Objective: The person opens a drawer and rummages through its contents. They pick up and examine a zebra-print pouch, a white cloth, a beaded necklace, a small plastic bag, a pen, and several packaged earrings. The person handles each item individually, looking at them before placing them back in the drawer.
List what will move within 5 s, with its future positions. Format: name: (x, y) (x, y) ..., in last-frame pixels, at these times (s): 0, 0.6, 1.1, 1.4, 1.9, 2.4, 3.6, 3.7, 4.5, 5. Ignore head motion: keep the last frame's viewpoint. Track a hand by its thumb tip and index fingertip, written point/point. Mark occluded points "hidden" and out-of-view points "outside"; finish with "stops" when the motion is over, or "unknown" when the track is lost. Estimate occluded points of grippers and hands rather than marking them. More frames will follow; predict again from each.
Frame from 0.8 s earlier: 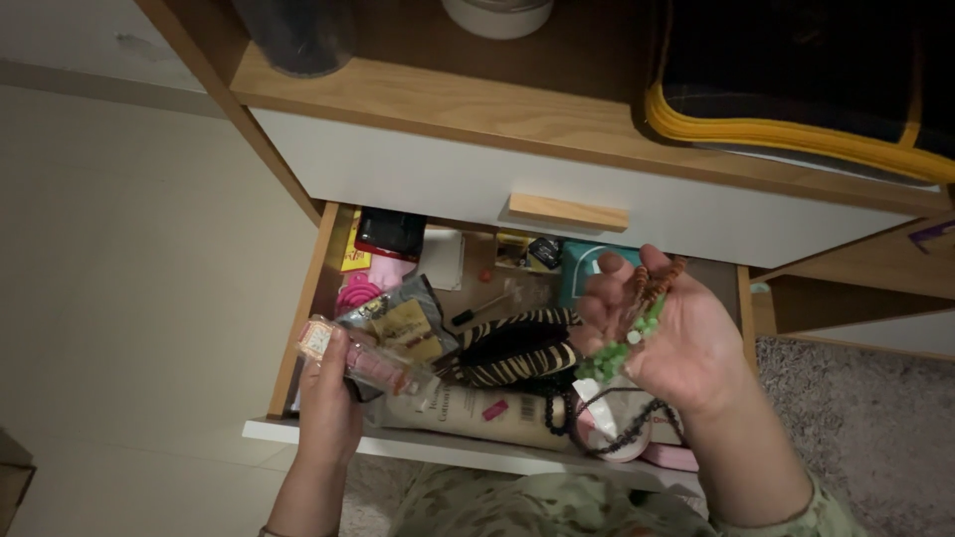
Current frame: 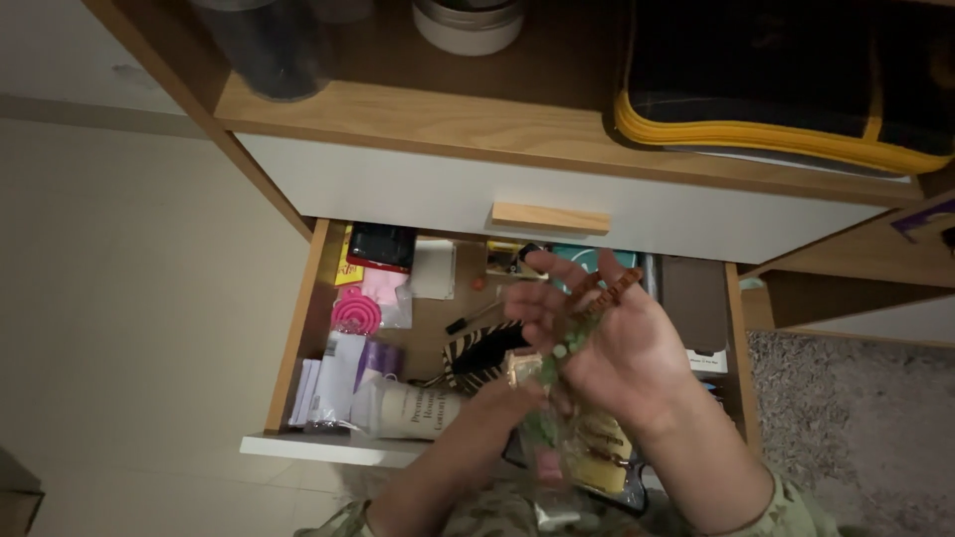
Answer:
pink watch in clear wrapper: (540, 433) (512, 423) (508, 422) (506, 417) (506, 426) (518, 432) (480, 398) (478, 396) (479, 381) (480, 377)
plastic jewelry packet with yellow card: (600, 452) (584, 435) (583, 432) (582, 429) (584, 451) (597, 457) (554, 379) (552, 377) (538, 372) (524, 342)
green stone bracelet: (558, 362) (541, 358) (536, 357) (541, 366) (557, 376) (563, 377) (489, 365) (487, 363) (484, 351) (489, 348)
brown wooden bead bracelet: (609, 286) (638, 271) (665, 249) (627, 253) (635, 249) (630, 248) (665, 264) (664, 265) (649, 308) (578, 354)
left hand: (540, 376)/(556, 413) (525, 367)/(541, 399) (516, 360)/(537, 398) (525, 366)/(532, 397) (545, 383)/(532, 412) (550, 388)/(554, 416) (474, 346)/(496, 348) (473, 342)/(493, 343) (466, 346)/(493, 340) (464, 332)/(495, 327)
right hand: (605, 247)/(532, 268) (642, 252)/(584, 248) (651, 250)/(592, 232) (644, 251)/(608, 243) (649, 256)/(642, 252) (642, 254)/(624, 240) (630, 293)/(591, 258) (626, 296)/(591, 255) (568, 354)/(553, 334) (531, 394)/(533, 402)

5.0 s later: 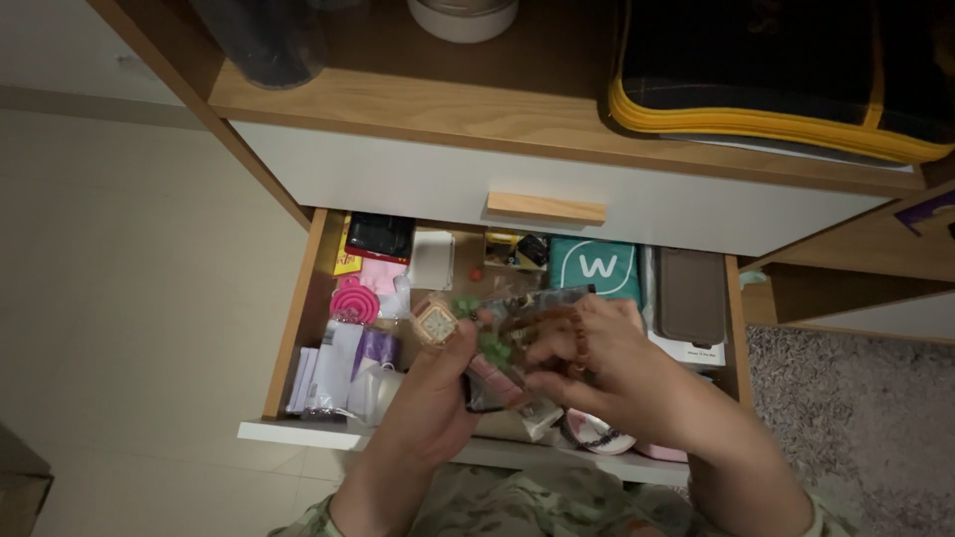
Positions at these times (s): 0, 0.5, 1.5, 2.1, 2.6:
pink watch in clear wrapper: (480, 365) (463, 364) (461, 368) (465, 366) (492, 400)
plastic jewelry packet with yellow card: (525, 331) (516, 326) (515, 339) (519, 340) (572, 430)
green stone bracelet: (489, 337) (487, 344) hidden (551, 371) (524, 427)
brown wooden bead bracelet: (579, 343) (580, 348) (662, 307) (639, 315) hidden
left hand: (465, 320)/(496, 316) (446, 303)/(471, 313) (450, 312)/(474, 312) (459, 317)/(487, 308) (475, 327)/(527, 358)
right hand: (531, 382)/(533, 390) (546, 389)/(557, 402) (623, 332)/(613, 357) (614, 361)/(616, 386) (507, 378)/(540, 405)

